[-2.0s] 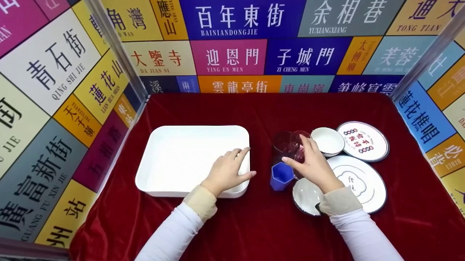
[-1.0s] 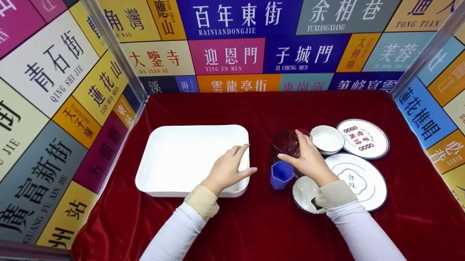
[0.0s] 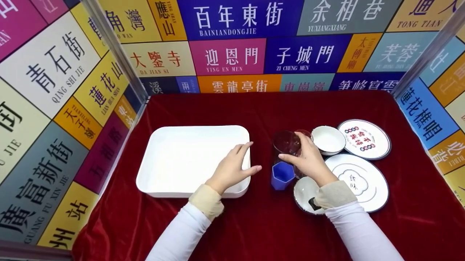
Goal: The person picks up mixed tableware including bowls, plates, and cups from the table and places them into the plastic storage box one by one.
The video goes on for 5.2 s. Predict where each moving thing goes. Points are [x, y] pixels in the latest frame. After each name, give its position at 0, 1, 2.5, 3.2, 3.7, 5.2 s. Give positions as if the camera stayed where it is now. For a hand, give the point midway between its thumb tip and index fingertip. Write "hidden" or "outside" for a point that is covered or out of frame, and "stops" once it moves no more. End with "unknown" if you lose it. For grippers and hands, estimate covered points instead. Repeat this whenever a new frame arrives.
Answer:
smoky gray tumbler: [286, 146] [280, 144] [269, 145] [267, 143] [268, 143] [241, 132]
left hand: [261, 151] [266, 145] [274, 142] [272, 143] [272, 143] [247, 126]
right hand: [291, 140] [286, 137] [275, 140] [274, 138] [275, 139] [283, 142]

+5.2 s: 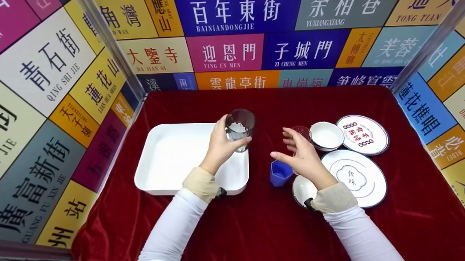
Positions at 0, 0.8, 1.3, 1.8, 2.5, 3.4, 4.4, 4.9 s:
smoky gray tumbler: [239, 129] [232, 130] [232, 132] [233, 134] stops
left hand: [246, 123] [238, 123] [237, 125] [237, 128] [238, 131] [237, 130] [239, 128] [241, 128]
right hand: [281, 138] [286, 140] [292, 140] [294, 139] [295, 138] [301, 140] [305, 147] [305, 149]

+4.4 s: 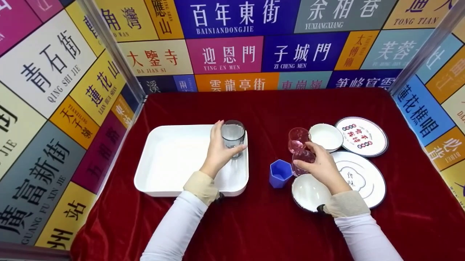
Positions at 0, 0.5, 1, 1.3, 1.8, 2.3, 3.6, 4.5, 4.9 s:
clear plastic cup: [302, 163] [302, 163] [302, 161] [302, 161] [302, 159] [301, 156] [294, 147] [286, 145] [283, 145]
left hand: [239, 129] [241, 129] [244, 130] [246, 131] [249, 132] [251, 133] [257, 134] unknown
right hand: [304, 148] [304, 151] [304, 154] [304, 154] [306, 153] [305, 148] [296, 139] [289, 137] [286, 137]

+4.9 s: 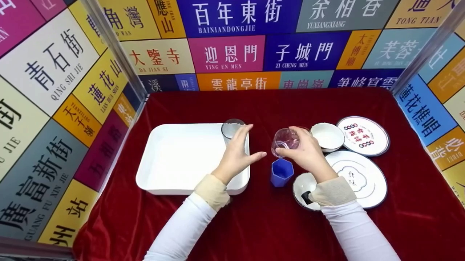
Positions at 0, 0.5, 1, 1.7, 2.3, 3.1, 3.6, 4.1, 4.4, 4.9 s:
clear plastic cup: [285, 143] [279, 143] [277, 143] [272, 144] [270, 145] [269, 145] [269, 145] [267, 143] [265, 142] [260, 134]
left hand: [264, 135] [266, 137] [269, 138] [271, 139] [273, 140] [274, 142] [273, 142] [271, 139] [270, 137] [268, 130]
right hand: [287, 136] [282, 135] [279, 136] [275, 137] [273, 138] [270, 139] [270, 139] [271, 138] stops

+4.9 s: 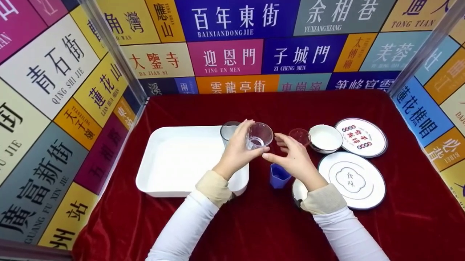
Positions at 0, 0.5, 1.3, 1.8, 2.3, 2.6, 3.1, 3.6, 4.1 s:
clear plastic cup: [259, 136] [255, 133] [243, 125] [237, 123] [234, 124] [234, 126] [234, 129] stops
left hand: [266, 131] [263, 128] [250, 119] [244, 117] [241, 117] [241, 119] [240, 122] [241, 124] [241, 126]
right hand: [273, 141] [276, 142] [280, 142] [284, 141] [290, 141] [293, 139] [297, 138] [300, 135] [306, 134]

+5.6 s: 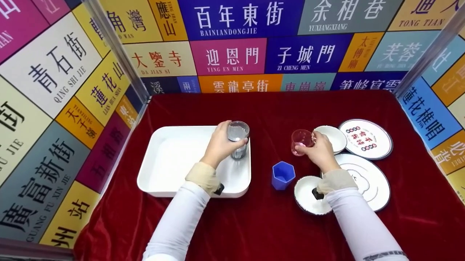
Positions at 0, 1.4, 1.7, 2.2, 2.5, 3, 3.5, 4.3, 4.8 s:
pink translucent cup: [302, 142] [302, 143] [302, 143] [303, 145] [302, 144] [300, 145] [297, 144] [291, 142] [287, 140]
left hand: [243, 127] [243, 127] [242, 127] [243, 127] [243, 127] [244, 128] [249, 128] [253, 129] [256, 130]
right hand: [309, 137] [306, 137] [307, 137] [307, 138] [307, 138] [305, 138] [303, 137] [296, 135] [292, 134]

